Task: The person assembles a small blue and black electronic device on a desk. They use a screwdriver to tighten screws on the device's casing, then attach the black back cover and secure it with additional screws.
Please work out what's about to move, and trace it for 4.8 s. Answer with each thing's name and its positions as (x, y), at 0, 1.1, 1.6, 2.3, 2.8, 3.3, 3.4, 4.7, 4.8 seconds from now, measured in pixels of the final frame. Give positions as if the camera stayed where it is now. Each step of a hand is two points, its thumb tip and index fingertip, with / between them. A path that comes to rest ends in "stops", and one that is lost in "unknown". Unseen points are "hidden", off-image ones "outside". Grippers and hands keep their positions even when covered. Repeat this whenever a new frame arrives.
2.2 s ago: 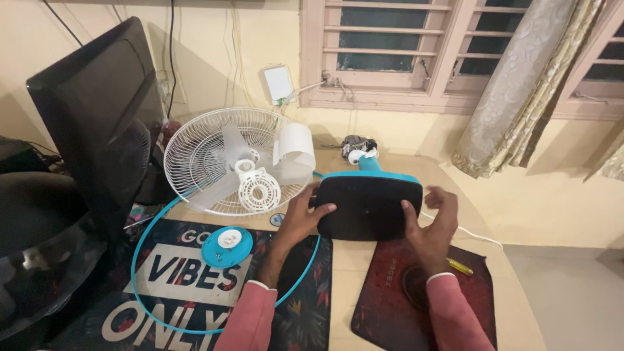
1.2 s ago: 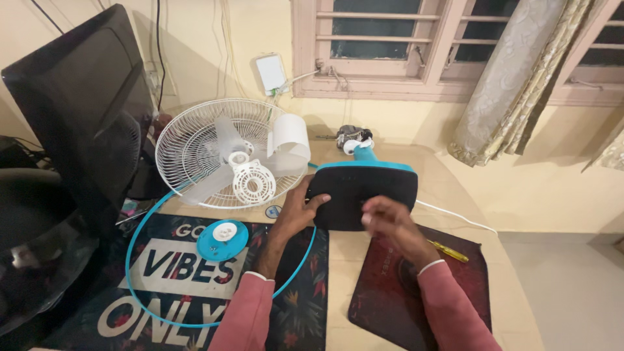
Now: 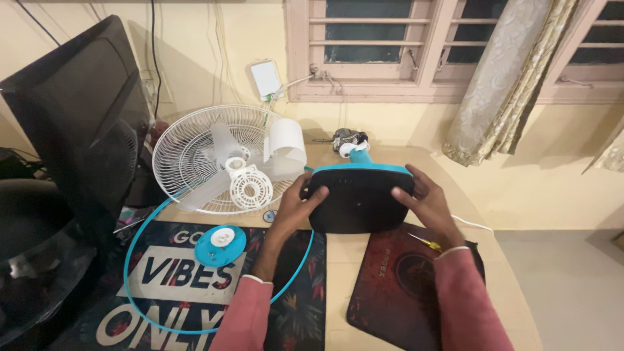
small screw with black foot: hidden hidden hidden hidden (286, 219) (326, 201) (328, 202) (316, 184) (316, 184)
left hand: (326, 190)/(315, 174) (322, 231)/(319, 204) (313, 218)/(311, 191) (278, 231)/(283, 222) (288, 224)/(291, 216) (324, 201)/(313, 200) (324, 199)/(314, 196) (314, 186)/(317, 167) (314, 187)/(317, 167)
right hand: (395, 192)/(405, 166) (395, 232)/(394, 199) (396, 232)/(398, 194) (406, 212)/(407, 193) (417, 204)/(419, 174) (329, 213)/(330, 196) (330, 209)/(331, 197) (322, 183)/(325, 177) (322, 183)/(326, 177)

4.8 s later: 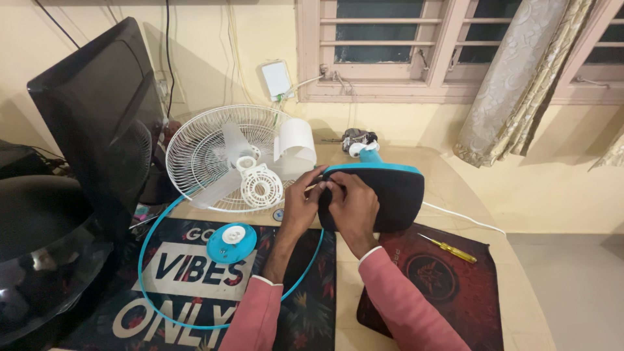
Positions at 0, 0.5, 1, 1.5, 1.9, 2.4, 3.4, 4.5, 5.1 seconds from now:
yellow-handled screwdriver: (449, 249) (449, 249) (449, 249) (449, 249) (449, 249) (448, 252) (343, 210) stops
right hand: (332, 181)/(336, 176) (330, 177)/(334, 175) (331, 180)/(335, 178) (336, 181)/(337, 187) (377, 217)/(380, 210) (467, 256)/(471, 251) (344, 216)/(349, 213) (340, 212)/(347, 210) (334, 209)/(341, 214)

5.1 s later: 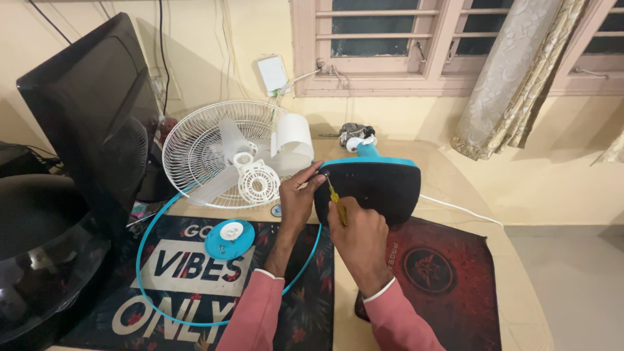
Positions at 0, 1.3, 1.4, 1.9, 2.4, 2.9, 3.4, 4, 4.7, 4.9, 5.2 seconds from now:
right hand: (332, 205)/(340, 209) (338, 193)/(325, 204) (337, 192)/(330, 202) (329, 201)/(337, 206) (337, 191)/(329, 205) (343, 193)/(336, 205) (339, 199)/(346, 203) (336, 195)/(342, 199) (331, 194)/(341, 207) (335, 190)/(340, 205) (340, 186)/(335, 200)

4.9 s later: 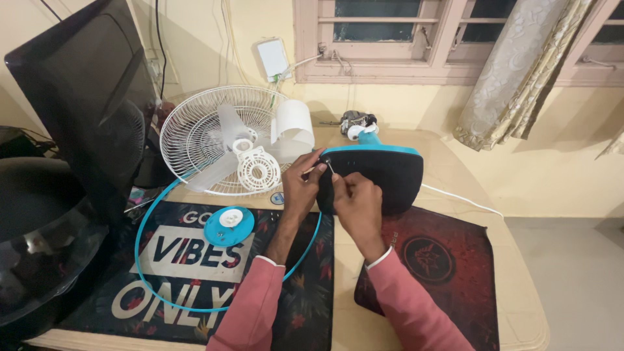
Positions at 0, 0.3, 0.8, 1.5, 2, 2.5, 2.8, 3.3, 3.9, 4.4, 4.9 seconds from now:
right hand: (336, 176)/(341, 190) (341, 172)/(336, 186) (332, 184)/(340, 182) (332, 179)/(338, 186) (335, 173)/(327, 180) (334, 176)/(344, 182) (329, 174)/(337, 186) (337, 172)/(333, 180) (337, 178)/(344, 182) stops

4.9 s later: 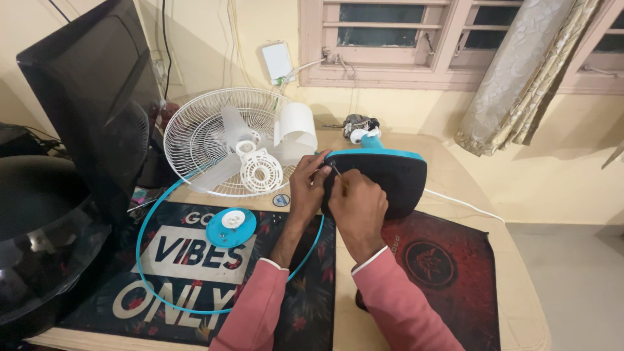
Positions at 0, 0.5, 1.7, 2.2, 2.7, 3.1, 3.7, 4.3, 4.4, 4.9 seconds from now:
yellow-handled screwdriver: (339, 175) (338, 178) (342, 187) (335, 176) (336, 175) (337, 178) (417, 193) stops
left hand: (328, 169)/(329, 150) (328, 171)/(329, 152) (330, 169)/(330, 151) (329, 170)/(328, 152) (328, 169)/(326, 152) (331, 171)/(329, 152) (334, 174)/(329, 152) (330, 174)/(324, 160) stops
right hand: (337, 178)/(345, 183) (335, 178)/(346, 183) (341, 175)/(341, 182) (333, 183)/(338, 187) (336, 174)/(341, 180) (341, 177)/(333, 184) (400, 186)/(421, 180) (408, 189)/(424, 178) stops

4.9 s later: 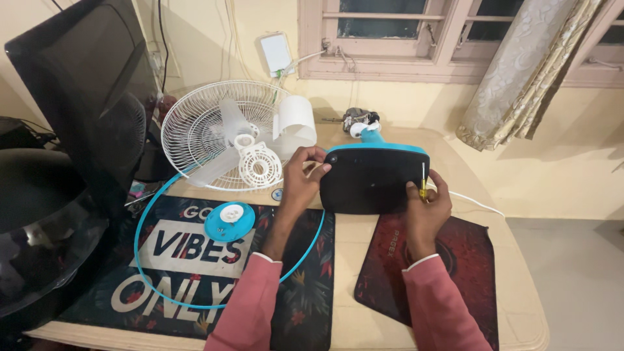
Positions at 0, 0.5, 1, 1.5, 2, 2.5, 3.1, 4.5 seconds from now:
yellow-handled screwdriver: (423, 188) (384, 201) (379, 224) (404, 240) stops
small screw with black foot: hidden hidden hidden (350, 214) (375, 208) (411, 215) (412, 212) (413, 210)
left hand: (328, 168)/(323, 157) (281, 208)/(283, 202) (280, 209)/(284, 205) (350, 211)/(354, 210) (375, 198)/(375, 196) (385, 213)/(382, 207) (362, 193)/(327, 164) (355, 195)/(335, 174)
right hand: (409, 185)/(427, 173) (381, 206)/(387, 203) (373, 229)/(378, 223) (384, 225)/(387, 218) (382, 212)/(380, 201) (415, 218)/(413, 211) (416, 217)/(415, 210) (411, 215)/(419, 197)

